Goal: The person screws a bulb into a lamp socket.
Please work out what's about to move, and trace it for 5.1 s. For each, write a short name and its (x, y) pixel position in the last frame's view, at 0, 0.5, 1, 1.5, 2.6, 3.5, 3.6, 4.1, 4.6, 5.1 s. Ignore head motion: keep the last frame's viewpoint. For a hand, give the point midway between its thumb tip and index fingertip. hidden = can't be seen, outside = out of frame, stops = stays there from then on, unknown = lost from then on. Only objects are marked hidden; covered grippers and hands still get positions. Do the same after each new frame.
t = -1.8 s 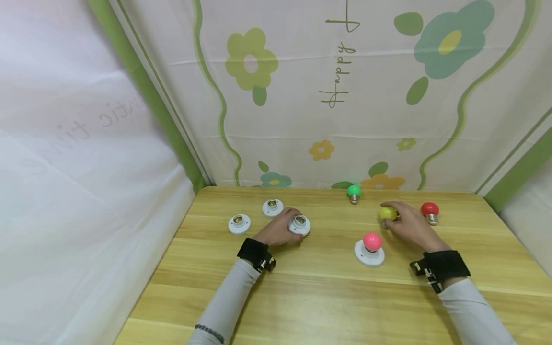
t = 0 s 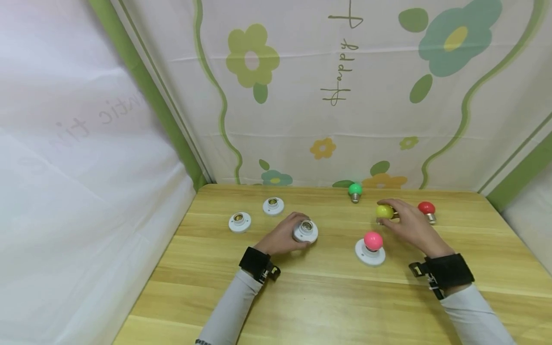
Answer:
yellow light bulb: (385, 213) (382, 212) (379, 211) (375, 212) (363, 217) (348, 225) (347, 227) (339, 235) (336, 238) (335, 238)
white round lamp socket: (305, 231) (309, 236) (312, 239) (315, 243) (322, 250) (326, 251) stops
left hand: (310, 235) (315, 241) (317, 244) (320, 248) (328, 255) (333, 257) stops
right hand: (381, 214) (379, 213) (375, 213) (371, 214) (358, 220) (345, 229) (343, 231) (335, 239) (332, 242) (331, 242)

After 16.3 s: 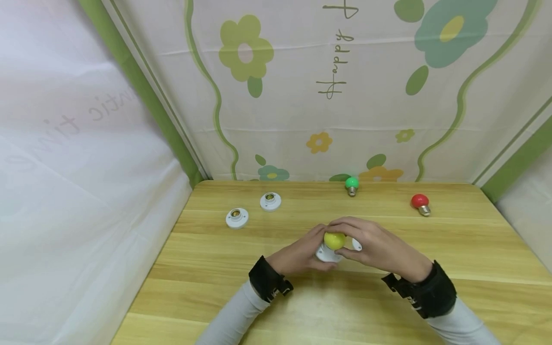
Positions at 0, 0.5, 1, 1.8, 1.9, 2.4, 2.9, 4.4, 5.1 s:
white round lamp socket: (328, 252) (327, 251) (327, 251) (328, 249) (327, 249) (329, 246) (333, 244) stops
left hand: (340, 250) (340, 249) (340, 248) (341, 248) (341, 247) (335, 247) (327, 239) (322, 238) (286, 216)
right hand: (333, 246) (332, 244) (333, 244) (330, 241) (331, 240) (332, 239) (334, 237) (339, 231) (383, 209)

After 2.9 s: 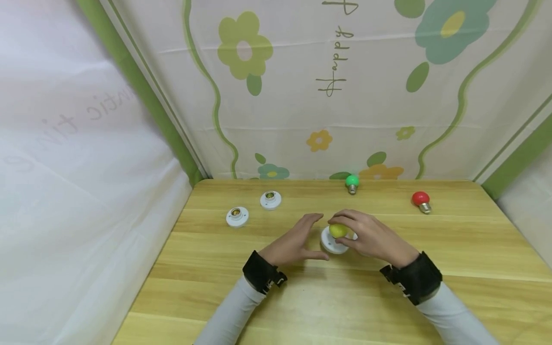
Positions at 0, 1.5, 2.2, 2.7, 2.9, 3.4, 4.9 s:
left hand: (327, 238) (323, 236) (287, 215) (260, 208) (252, 208) (240, 213) (239, 219)
right hand: (334, 235) (340, 229) (383, 207) (411, 193) (415, 192) (415, 196) (408, 195)

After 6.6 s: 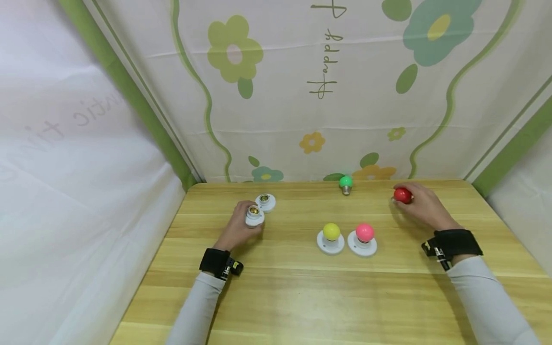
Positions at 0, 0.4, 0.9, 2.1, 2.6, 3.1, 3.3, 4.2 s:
white round lamp socket: (254, 216) (265, 219) (273, 221) (287, 228) (291, 230) (296, 232) (297, 233) (306, 239)
red light bulb: (403, 196) (399, 196) (396, 196) (387, 198) (381, 198) (376, 198) (373, 199) (359, 204)
left hand: (258, 218) (268, 221) (277, 224) (293, 232) (297, 233) (301, 236) (304, 238) (313, 245)
right hand: (398, 196) (395, 196) (392, 197) (382, 199) (376, 198) (370, 199) (368, 200) (353, 208)

